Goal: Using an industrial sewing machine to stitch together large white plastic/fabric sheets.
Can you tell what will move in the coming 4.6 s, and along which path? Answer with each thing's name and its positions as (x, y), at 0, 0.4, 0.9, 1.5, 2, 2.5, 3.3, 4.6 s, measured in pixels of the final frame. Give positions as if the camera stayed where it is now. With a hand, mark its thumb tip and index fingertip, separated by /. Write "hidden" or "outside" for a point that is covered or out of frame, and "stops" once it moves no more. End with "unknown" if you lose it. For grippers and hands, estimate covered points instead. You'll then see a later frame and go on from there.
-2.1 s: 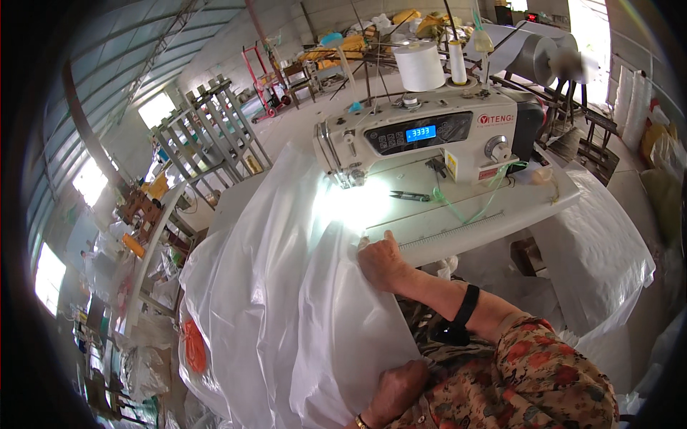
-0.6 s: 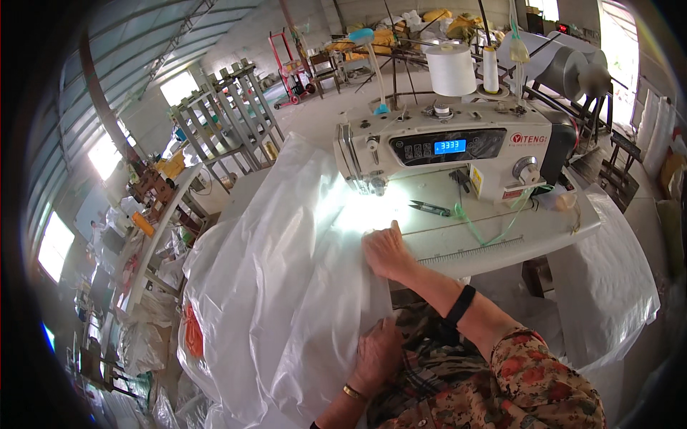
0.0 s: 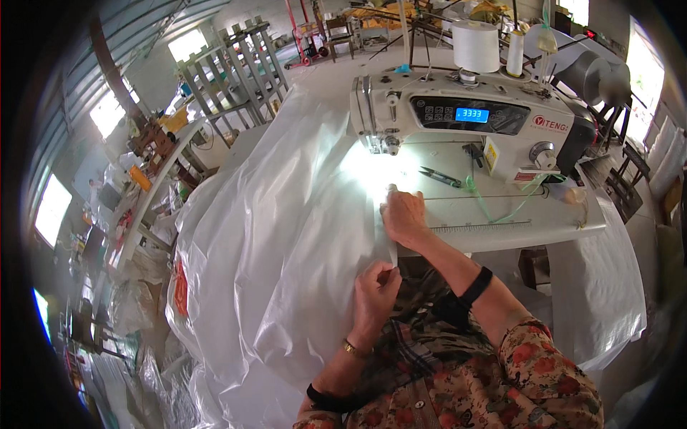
large white plastic sheet: (284, 245) (281, 243) (290, 247) (292, 256) (287, 255) (275, 236) (265, 235) (266, 268)
left hand: (395, 270)/(392, 273) (402, 274)/(397, 274) (385, 312)/(382, 307) (399, 321)/(402, 299) (394, 313)/(393, 283) (336, 295)/(336, 284) (335, 245)/(333, 225) (383, 229)/(383, 221)
right hand: (385, 203)/(390, 200) (390, 233)/(395, 230) (387, 230)/(390, 216) (395, 239)/(398, 232) (409, 248)/(408, 227) (394, 256)/(385, 233) (379, 207)/(379, 210) (387, 194)/(390, 187)

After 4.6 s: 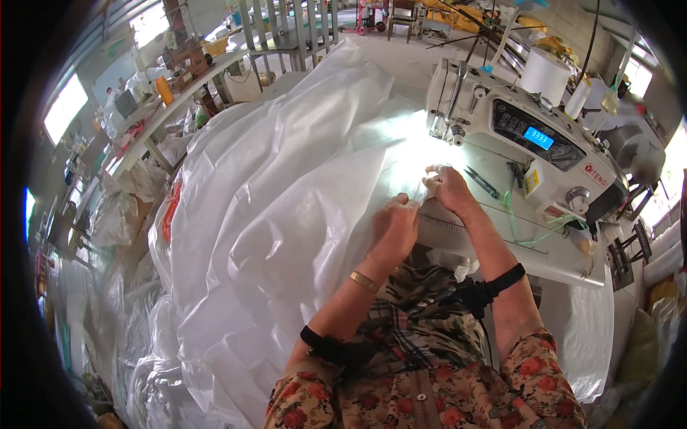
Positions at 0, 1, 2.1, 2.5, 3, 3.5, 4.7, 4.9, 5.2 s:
large white plastic sheet: (277, 214) (291, 192) (296, 189) (292, 190) (304, 187) (306, 190) (307, 187) (311, 188) (314, 191)
left hand: (414, 211)/(416, 204) (399, 198)/(400, 198) (394, 194)/(399, 198) (389, 191)/(395, 194) (391, 194)/(392, 194) (390, 196)/(389, 195) (389, 195)/(389, 194) (391, 196)/(390, 195) (394, 198)/(390, 195)
right hand: (424, 179)/(428, 173) (411, 206)/(409, 203) (381, 256)/(379, 258) (346, 275)/(342, 273) (355, 284)/(359, 291) (399, 250)/(378, 258) (368, 255)/(358, 250) (379, 260)/(376, 270) (410, 267)/(412, 275)

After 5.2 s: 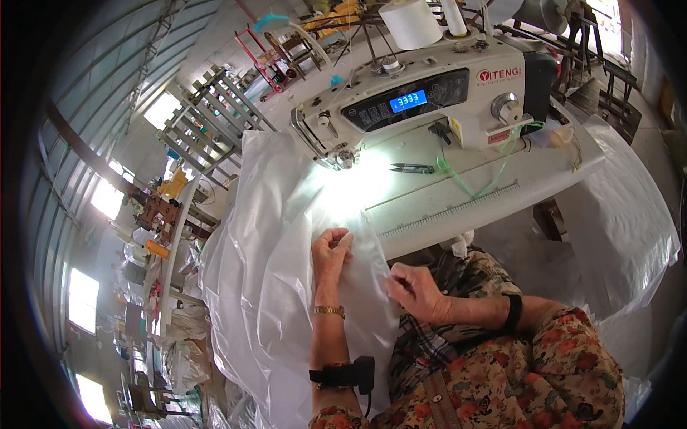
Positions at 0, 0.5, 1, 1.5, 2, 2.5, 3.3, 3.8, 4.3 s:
large white plastic sheet: (282, 273) (283, 273) (279, 276) (278, 281) (276, 297) (286, 300) (288, 298) (283, 286) (285, 278)
left hand: (351, 234)/(348, 233) (357, 239)/(356, 238) (362, 232)/(359, 245) (366, 232)/(362, 234) (374, 239)/(373, 243) (384, 259)/(368, 241) (388, 261)/(382, 250) (383, 250)/(380, 249) (384, 234)/(386, 232)
right hand: (387, 285)/(396, 289) (380, 273)/(377, 277) (367, 287)/(373, 288) (382, 274)/(382, 270) (374, 202)/(364, 207) (371, 208)/(364, 214) (370, 212)/(364, 202) (370, 208)/(368, 193) (374, 200)/(370, 190)

